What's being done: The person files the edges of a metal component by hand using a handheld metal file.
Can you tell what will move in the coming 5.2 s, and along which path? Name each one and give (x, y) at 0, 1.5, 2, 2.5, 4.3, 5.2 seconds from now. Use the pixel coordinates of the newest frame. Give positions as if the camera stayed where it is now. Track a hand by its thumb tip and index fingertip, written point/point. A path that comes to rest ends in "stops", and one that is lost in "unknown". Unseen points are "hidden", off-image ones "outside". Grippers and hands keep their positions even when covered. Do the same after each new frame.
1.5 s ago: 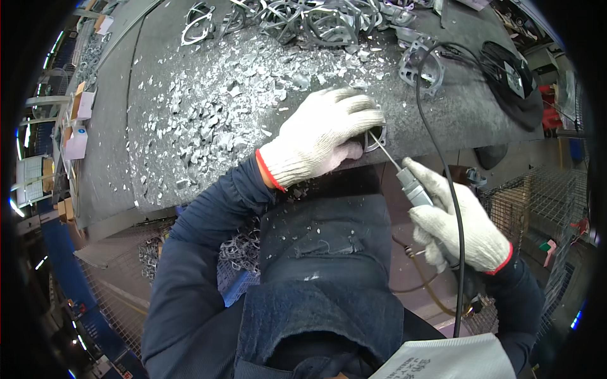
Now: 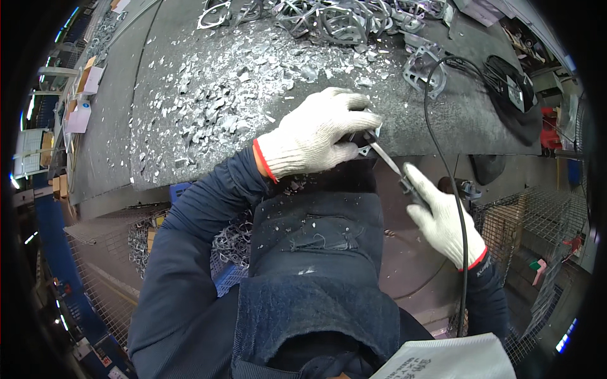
grey-handled metal file tool: (410, 187) (398, 199) (403, 207) (396, 206) (408, 156) (409, 178)
cast metal frame component: (364, 137) (349, 140) (350, 142) (349, 142) (352, 147) (350, 148)
left hand: (351, 149)/(377, 121) (335, 167)/(358, 115) (338, 166)/(359, 115) (338, 166)/(359, 117) (337, 162)/(365, 126) (333, 167)/(364, 128)
right hand: (414, 207)/(408, 159) (404, 226)/(395, 175) (410, 231)/(402, 181) (402, 220)/(386, 193) (443, 181)/(408, 155) (428, 203)/(411, 165)

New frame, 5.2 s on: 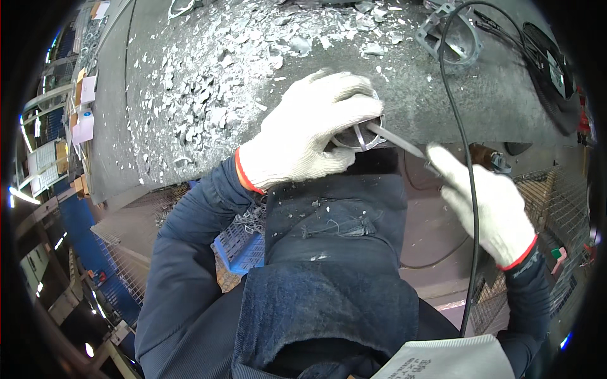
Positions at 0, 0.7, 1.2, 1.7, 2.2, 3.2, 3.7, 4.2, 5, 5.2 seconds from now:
grey-handled metal file tool: (432, 165) (416, 185) (414, 191) (433, 192) (429, 184) (420, 188) (419, 184) (415, 187) (434, 179) (428, 174)
cast metal frame component: (361, 132) (359, 128) (361, 128) (361, 124) (356, 121) (359, 124) (361, 126) (362, 127) (341, 120) (337, 117)
left hand: (342, 154)/(376, 108) (343, 152)/(377, 104) (347, 149)/(378, 106) (345, 137)/(376, 89) (342, 130)/(364, 88) (342, 149)/(368, 97) (341, 152)/(372, 103) (343, 149)/(373, 102) (326, 116)/(359, 88) (320, 106)/(360, 89)
right hand: (454, 194)/(436, 150) (425, 216)/(422, 168) (422, 215)/(419, 168) (432, 220)/(440, 166) (431, 211)/(433, 161) (425, 217)/(418, 157) (423, 211)/(413, 165) (422, 228)/(418, 163) (443, 210)/(437, 160) (441, 206)/(432, 156)

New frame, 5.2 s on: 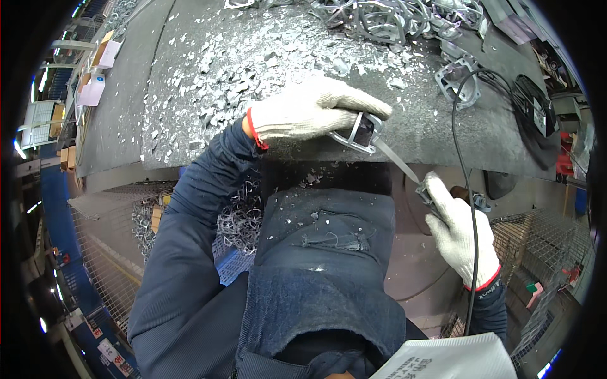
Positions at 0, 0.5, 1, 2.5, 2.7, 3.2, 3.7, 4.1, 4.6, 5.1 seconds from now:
grey-handled metal file tool: (425, 192) (422, 190) (424, 201) (437, 192) (435, 176) (428, 195) (421, 180) (426, 152) (431, 178) (432, 174)
cast metal frame component: (359, 132) (357, 133) (358, 137) (373, 138) (375, 138) (375, 128) (379, 122) stops
left hand: (348, 120)/(382, 112) (342, 120)/(382, 116) (343, 122)/(385, 120) (367, 123)/(401, 124) (372, 123)/(404, 123) (355, 123)/(401, 102) (366, 138)/(387, 97) (362, 142)/(388, 100) (364, 147)/(389, 105) (365, 146)/(390, 107)
right hand: (433, 221)/(430, 176) (437, 215)/(426, 175) (431, 228)/(418, 173) (448, 230)/(442, 179) (466, 214)/(451, 174) (430, 222)/(435, 173) (428, 211)/(426, 164) (448, 188)/(434, 148) (438, 208)/(422, 162) (438, 203)/(437, 158)

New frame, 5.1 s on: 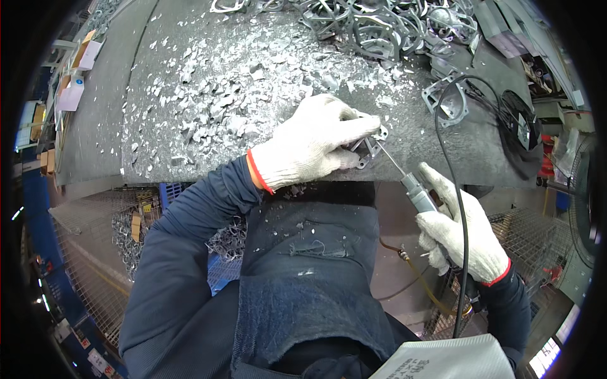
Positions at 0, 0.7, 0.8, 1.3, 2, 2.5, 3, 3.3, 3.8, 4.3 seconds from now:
grey-handled metal file tool: (417, 192) (415, 194) (412, 193) (422, 204) (407, 207) (408, 223) (412, 186) (405, 178) (410, 171) (418, 173)
left hand: (351, 163)/(378, 125) (349, 162)/(380, 131) (348, 162)/(380, 132) (347, 165)/(382, 137) (346, 168)/(379, 147) (345, 168)/(377, 154) (345, 163)/(379, 136) (343, 159)/(372, 128) stops
right hand: (423, 222)/(422, 175) (422, 215)/(415, 182) (424, 213)/(410, 184) (438, 237)/(416, 183) (417, 226)/(402, 193) (422, 258)/(406, 207) (428, 227)/(421, 184) (425, 212)/(415, 168) (453, 210)/(427, 165) (444, 212)/(430, 167)

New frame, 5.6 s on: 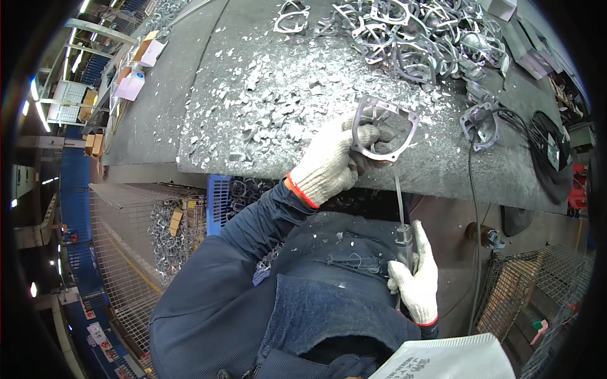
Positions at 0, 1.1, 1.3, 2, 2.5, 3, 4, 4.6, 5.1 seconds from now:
grey-handled metal file tool: (404, 243) (424, 201) (419, 199) (403, 229) (398, 232) (408, 224) (409, 226) (430, 181) (426, 220)
cast metal frame component: (384, 129) (371, 151) (372, 152) (374, 151) (374, 151) (374, 151) (376, 153) (377, 157) (377, 158)
left hand: (372, 129)/(379, 117) (354, 175)/(379, 135) (355, 177)/(380, 136) (355, 174)/(378, 136) (355, 175)/(379, 136) (357, 174)/(379, 136) (362, 179)/(379, 138) (359, 179)/(385, 141) (361, 178)/(385, 145)
right hand: (391, 267)/(414, 224) (431, 226)/(428, 185) (434, 231)/(427, 191) (402, 256)/(403, 217) (395, 256)/(399, 215) (404, 255)/(414, 212) (409, 250)/(405, 214) (450, 203)/(433, 167) (436, 243)/(427, 205)

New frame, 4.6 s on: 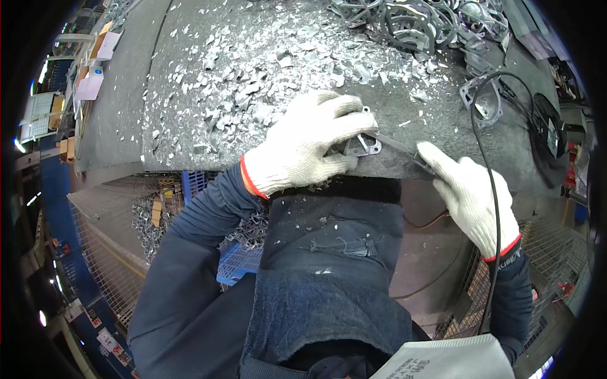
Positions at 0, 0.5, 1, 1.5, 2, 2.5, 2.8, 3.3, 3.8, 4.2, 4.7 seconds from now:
grey-handled metal file tool: (423, 163) (418, 204) (414, 214) (412, 215) (410, 211) (409, 195) (415, 193) (416, 153) (420, 161) (423, 167) (422, 193)
left hand: (343, 162)/(372, 119) (345, 161)/(372, 124) (347, 160)/(373, 124) (348, 163)/(373, 124) (348, 163)/(373, 124) (349, 161)/(375, 124) (345, 162)/(373, 116) (343, 166)/(373, 125) (341, 165)/(373, 130) stops
right hand: (444, 187)/(427, 148) (429, 231)/(418, 186) (420, 244)/(411, 195) (415, 242)/(413, 189) (419, 251)/(419, 198) (422, 236)/(414, 182) (425, 230)/(420, 171) (460, 184)/(431, 158) (455, 192)/(433, 158) (456, 192)/(433, 155) (429, 222)/(423, 180)

